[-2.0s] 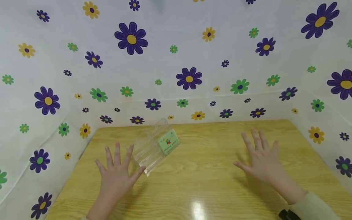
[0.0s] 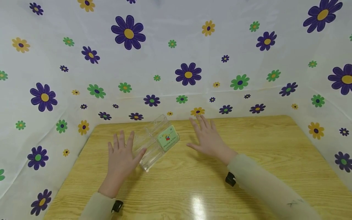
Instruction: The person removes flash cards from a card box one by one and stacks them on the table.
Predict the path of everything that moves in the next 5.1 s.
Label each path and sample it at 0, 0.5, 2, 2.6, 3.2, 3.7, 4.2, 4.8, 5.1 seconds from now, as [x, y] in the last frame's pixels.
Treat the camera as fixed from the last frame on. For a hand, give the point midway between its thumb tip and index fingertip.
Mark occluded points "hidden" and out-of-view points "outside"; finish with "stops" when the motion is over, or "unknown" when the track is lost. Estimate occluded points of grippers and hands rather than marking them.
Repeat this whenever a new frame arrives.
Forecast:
clear plastic card box: [152, 143] [152, 143] [154, 143] [157, 142] [159, 141] [163, 140] [166, 141] [172, 141] [175, 141]
green Mother's Day flash card: [168, 138] [168, 138] [169, 139] [172, 140] [175, 140] [179, 140] [183, 141] [187, 142] [190, 144]
right hand: [182, 129] [173, 129] [163, 131] [165, 129] [169, 129] [173, 129] unknown

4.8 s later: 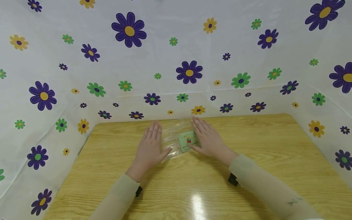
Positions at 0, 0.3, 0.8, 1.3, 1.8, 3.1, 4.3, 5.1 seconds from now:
clear plastic card box: [173, 139] [176, 140] [180, 140] [184, 141] [187, 142] [190, 142] hidden [190, 143]
green Mother's Day flash card: [188, 141] [191, 143] [194, 145] [198, 148] [201, 149] [203, 150] hidden [203, 150]

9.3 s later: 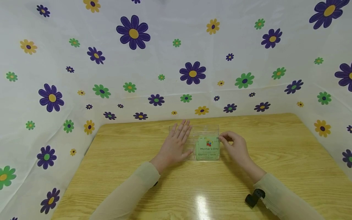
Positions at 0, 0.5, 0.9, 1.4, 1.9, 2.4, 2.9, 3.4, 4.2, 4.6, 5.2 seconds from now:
green Mother's Day flash card: [210, 145] [213, 143] [218, 141] [224, 141] [230, 143] [234, 144] [236, 148] [237, 149] [237, 151] [233, 155] [233, 155]
right hand: [211, 136] [215, 133] [220, 131] [225, 131] [230, 132] [233, 133] [234, 137] stops

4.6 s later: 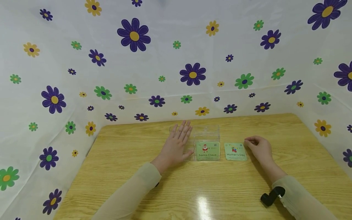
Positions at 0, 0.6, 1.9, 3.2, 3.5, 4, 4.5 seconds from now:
right hand: [236, 139] [237, 138] [227, 136] [215, 139] [213, 140] [211, 141] [209, 142]

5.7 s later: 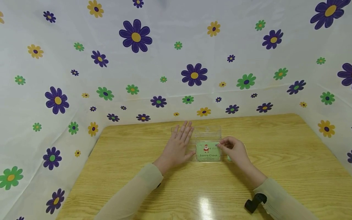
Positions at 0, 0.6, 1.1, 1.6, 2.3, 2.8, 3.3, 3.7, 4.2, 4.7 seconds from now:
green Santa Claus flash card: [209, 152] [209, 151] [209, 150] [210, 149] [210, 149] [211, 147] [214, 144] [217, 144] [220, 144] [222, 145]
right hand: [211, 142] [210, 141] [211, 140] [211, 140] [212, 138] [213, 136] [216, 134] [217, 134] [220, 134] [222, 135]

